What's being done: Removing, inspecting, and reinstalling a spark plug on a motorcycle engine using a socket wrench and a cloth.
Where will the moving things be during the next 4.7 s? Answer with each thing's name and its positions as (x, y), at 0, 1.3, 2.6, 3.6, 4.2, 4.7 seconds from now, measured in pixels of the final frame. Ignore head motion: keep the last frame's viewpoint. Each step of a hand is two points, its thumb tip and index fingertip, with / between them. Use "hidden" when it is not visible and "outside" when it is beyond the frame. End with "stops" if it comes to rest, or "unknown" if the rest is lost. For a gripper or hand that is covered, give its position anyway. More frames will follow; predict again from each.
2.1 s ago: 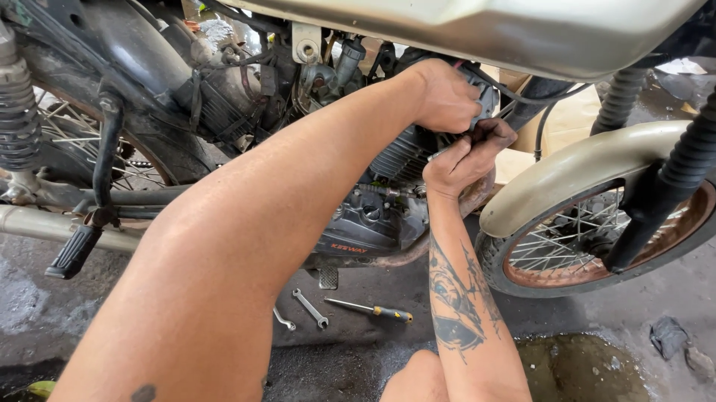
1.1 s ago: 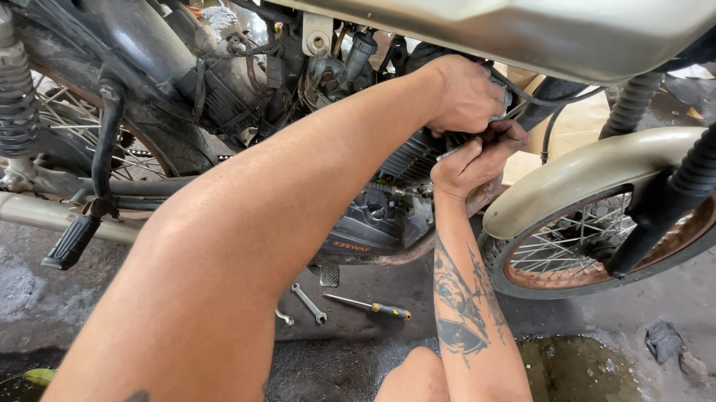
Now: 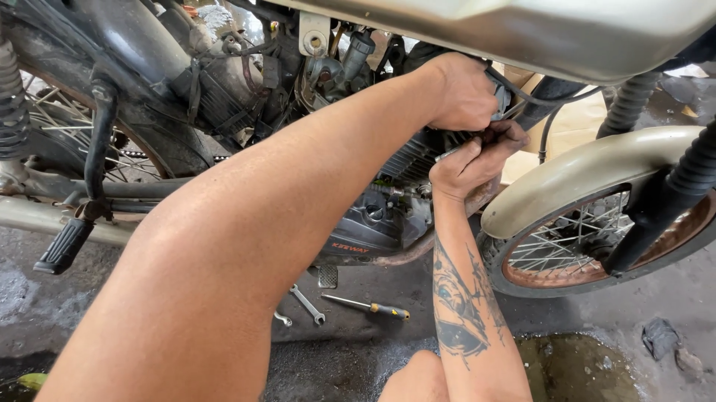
spark plug with white insulator: hidden hidden hidden hidden (376, 216) (342, 325)
left hand: (456, 122)/(450, 114) (452, 111)/(447, 115) (434, 140)/(447, 117) (474, 114)/(468, 114) (340, 192)/(343, 248) (297, 309)/(305, 358)
right hand: (477, 144)/(493, 130) (479, 141)/(490, 130) (481, 139)/(488, 133) (480, 138)/(495, 131) (478, 134)/(489, 120) (473, 139)/(480, 123)

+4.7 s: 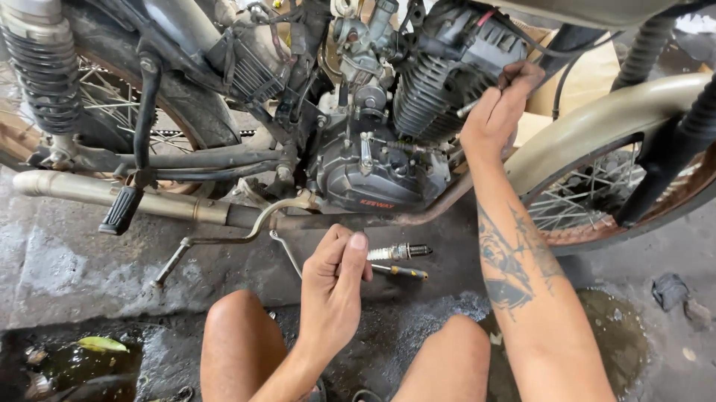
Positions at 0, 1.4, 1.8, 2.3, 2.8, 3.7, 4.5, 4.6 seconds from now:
spark plug with white insulator: (396, 251) (391, 298) (391, 297) (392, 312) (373, 317) (374, 336) (382, 337) (384, 333)
left hand: (358, 239)/(365, 282) (361, 301)/(374, 319) (360, 302)/(376, 324) (365, 304)/(374, 336) (373, 324)/(375, 316) (378, 343)/(381, 337) (368, 341)/(389, 334) (372, 335)/(362, 352)
right hand: (499, 93)/(507, 76) (407, 307)/(412, 296) (412, 293)/(415, 291) (414, 309)/(407, 295) (391, 313)/(397, 310) (399, 314)/(401, 330) (384, 345)/(368, 332) (382, 341)/(370, 333)

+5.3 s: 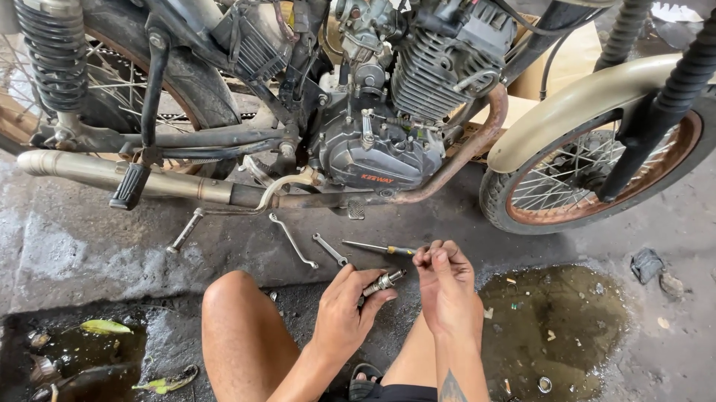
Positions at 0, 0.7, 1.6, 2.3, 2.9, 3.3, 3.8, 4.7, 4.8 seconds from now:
spark plug with white insulator: (384, 281) (387, 284) (372, 140) (394, 102) (399, 101) (398, 104) (399, 108) stops
left hand: (394, 293)/(380, 274) (395, 289)/(381, 273) (367, 141)/(372, 126) (390, 109)/(390, 81) (402, 110)/(395, 80) (398, 115)/(398, 95) (398, 116)/(391, 109) (394, 104)/(395, 99) (394, 105)/(394, 101)
right hand: (439, 253)/(439, 263) (404, 275)/(396, 267) (418, 121)/(406, 111) (393, 119)/(406, 106) (400, 119)/(410, 109) stops

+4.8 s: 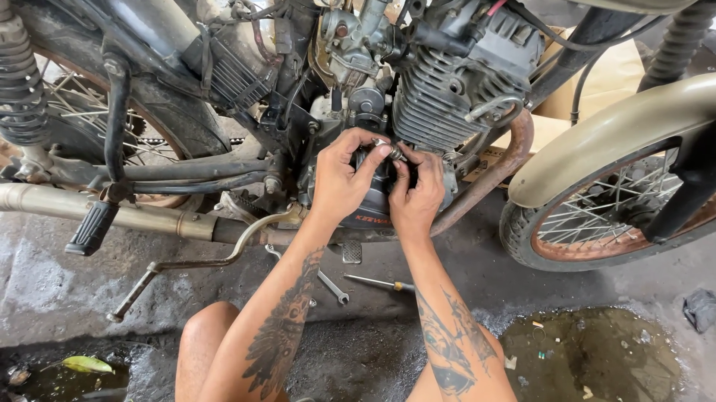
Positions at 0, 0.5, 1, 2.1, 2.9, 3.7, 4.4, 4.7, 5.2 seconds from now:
spark plug with white insulator: (390, 150) (391, 150) (395, 149) (397, 154) (401, 159) (396, 161) (398, 158) (407, 163) (411, 165)
left hand: (386, 145)/(386, 139) (387, 145)/(386, 140) (371, 137)/(374, 133) (386, 147)/(389, 147) (389, 153)/(391, 152) (383, 146)/(383, 146) (380, 143)/(382, 144) (389, 159)/(389, 157) (392, 164)/(391, 161)
right hand: (399, 158)/(402, 149) (400, 158)/(403, 150) (409, 157)/(408, 144) (405, 159)/(399, 150) (403, 158)/(399, 154) (390, 160)/(400, 148) (425, 160)/(413, 138) (440, 160)/(427, 139) (441, 162)/(434, 143)

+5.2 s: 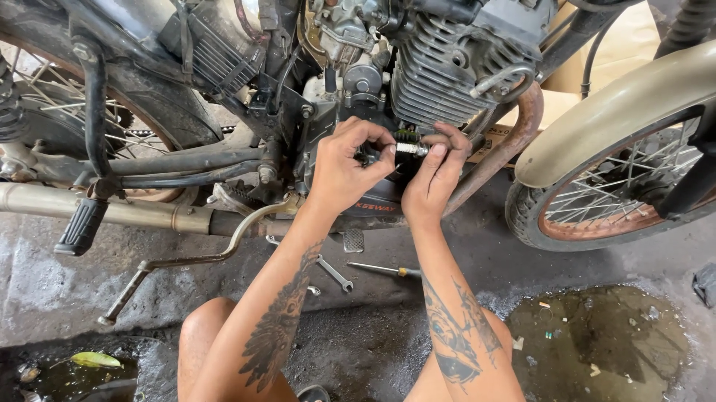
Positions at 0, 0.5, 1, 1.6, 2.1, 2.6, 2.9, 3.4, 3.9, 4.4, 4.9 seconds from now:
spark plug with white insulator: (413, 148) (401, 148) (412, 149) (403, 146) (407, 150) (397, 138) (391, 137) (390, 138) stops
left hand: (392, 148)/(391, 145) (375, 134)/(380, 137) (388, 140)/(388, 132) (399, 156)/(399, 142) (407, 162)/(406, 147) (377, 129)/(385, 123) (365, 122)/(378, 116) (377, 126)/(385, 118) (380, 139)/(387, 124) (377, 135)/(384, 127) (371, 133)/(382, 129)
right hand: (445, 144)/(437, 123) (424, 150)/(424, 131) (436, 145)/(438, 128) (423, 139)/(409, 125) (425, 139)/(407, 127) (398, 143)/(409, 120) (391, 144)/(408, 134) (392, 144)/(404, 137) (399, 145)/(406, 135) (395, 145)/(403, 137) (392, 146)/(399, 137)

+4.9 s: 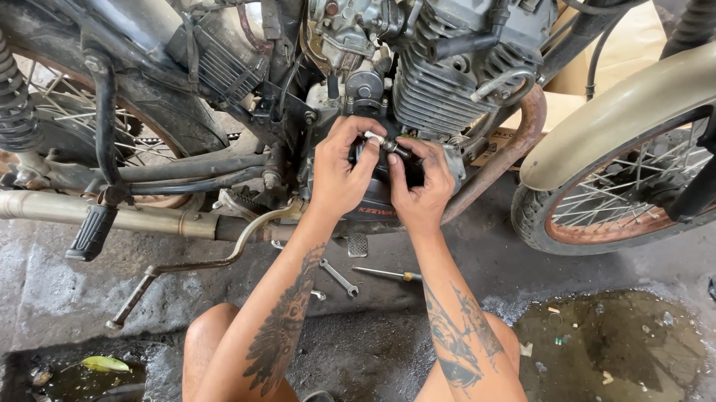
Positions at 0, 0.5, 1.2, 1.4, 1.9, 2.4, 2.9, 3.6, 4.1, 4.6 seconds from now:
spark plug with white insulator: (387, 144) (378, 144) (382, 146) (383, 147) (379, 149) (383, 144) (374, 137) (456, 64) (469, 12) hidden
black spark plug cap: (463, 45) (463, 45) (463, 45) (463, 45) (463, 45) (463, 45) (463, 45) (463, 45) (493, 18) hidden
left hand: (372, 137)/(383, 133) (362, 137)/(374, 132) (366, 137)/(378, 133) (367, 138)/(378, 132) (386, 147)/(387, 140) (385, 149)/(382, 115) (374, 140)/(365, 118) (473, 64)/(459, 64) (484, 18)/(465, 20) (484, 57)/(477, 48)
right hand: (394, 150)/(400, 141) (378, 157)/(401, 135) (386, 153)/(397, 147) (387, 154)/(397, 146) (380, 163)/(388, 151) (390, 161)/(392, 150) (390, 157)/(392, 143) (384, 167)/(392, 140) stops

